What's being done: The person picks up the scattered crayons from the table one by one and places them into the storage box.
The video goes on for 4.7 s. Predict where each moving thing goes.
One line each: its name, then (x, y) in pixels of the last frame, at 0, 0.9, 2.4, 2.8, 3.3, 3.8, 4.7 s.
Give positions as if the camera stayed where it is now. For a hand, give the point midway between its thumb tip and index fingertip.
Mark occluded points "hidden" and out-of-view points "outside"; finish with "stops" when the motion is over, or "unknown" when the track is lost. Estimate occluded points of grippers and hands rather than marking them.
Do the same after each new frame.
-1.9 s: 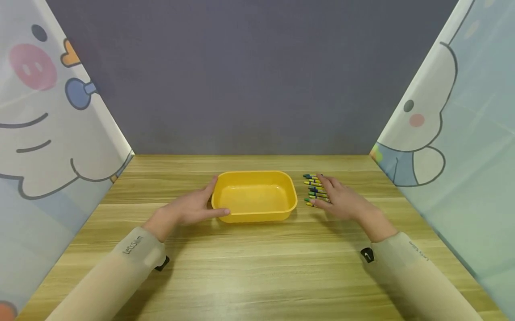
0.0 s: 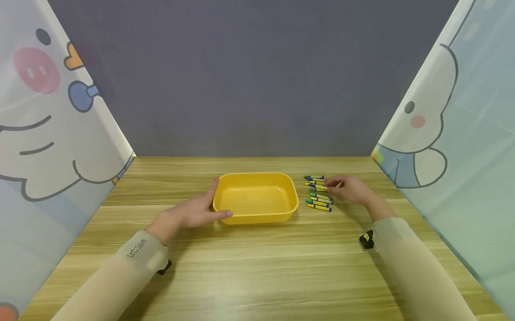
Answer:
dark blue crayon: (319, 188) (272, 178) (233, 191) stops
right hand: (328, 190) (280, 181) (237, 192) (239, 195) (239, 195) (239, 195) (272, 168)

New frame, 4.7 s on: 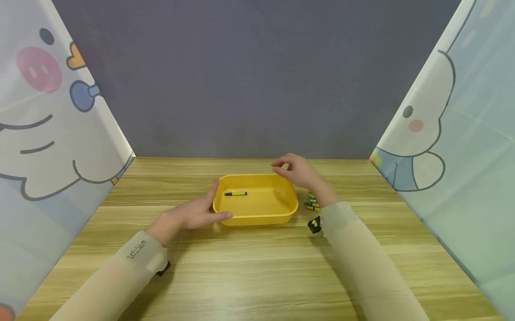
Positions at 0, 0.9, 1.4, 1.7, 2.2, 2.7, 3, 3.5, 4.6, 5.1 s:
blue crayon: hidden (319, 192) (318, 188) (309, 180) (277, 174) (249, 181) (240, 187) (236, 196) stops
right hand: (272, 170) (324, 195) (322, 190) (311, 181) (281, 177) (251, 184) (240, 190) (237, 198) (236, 200) (246, 181)

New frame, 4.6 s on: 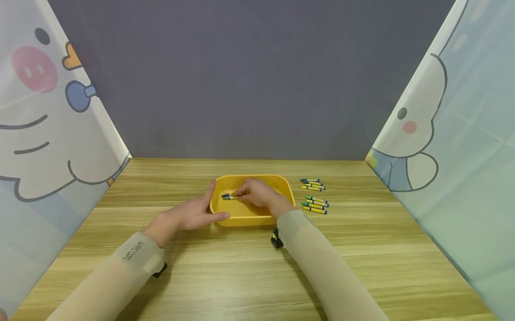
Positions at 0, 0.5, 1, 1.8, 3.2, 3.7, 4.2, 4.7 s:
green crayon: (316, 199) (316, 199) (316, 199) (317, 199) (252, 189) (232, 197) stops
right hand: (233, 201) (243, 181) (308, 192) (326, 201) (252, 190) (232, 197) stops

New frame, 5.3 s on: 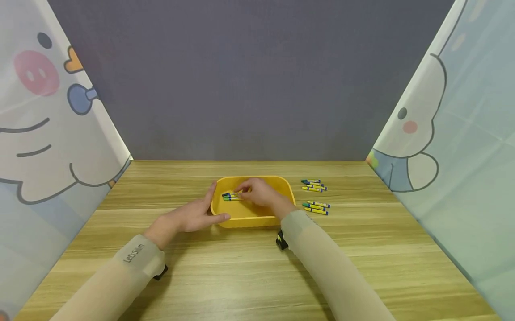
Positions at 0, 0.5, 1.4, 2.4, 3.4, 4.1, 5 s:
light green crayon: (319, 204) (318, 204) (318, 204) (295, 183) (232, 194) (233, 202) (234, 202)
right hand: (234, 197) (268, 184) (323, 207) (300, 186) (236, 197) (236, 203) (253, 188)

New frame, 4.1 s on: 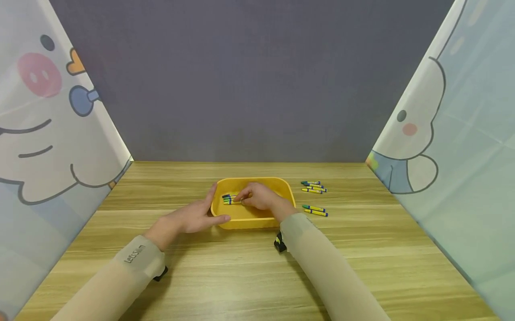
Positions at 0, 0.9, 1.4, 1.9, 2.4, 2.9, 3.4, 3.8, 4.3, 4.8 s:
teal green crayon: (314, 208) (314, 208) (314, 208) (316, 207) (310, 196) (275, 188) (242, 198) (234, 202) stops
right hand: (236, 204) (253, 189) (311, 206) (322, 210) (315, 198) (279, 191) (245, 200) (234, 204) (235, 207) (235, 201)

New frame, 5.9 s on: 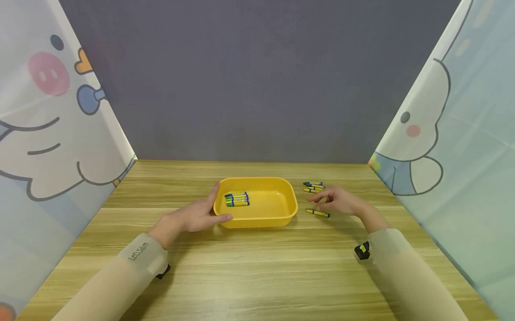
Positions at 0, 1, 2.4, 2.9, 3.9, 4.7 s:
yellow crayon: (318, 213) (310, 192) (236, 202) (236, 208) stops
right hand: (314, 207) (315, 195) (233, 204) (237, 210) (257, 183) (322, 188)

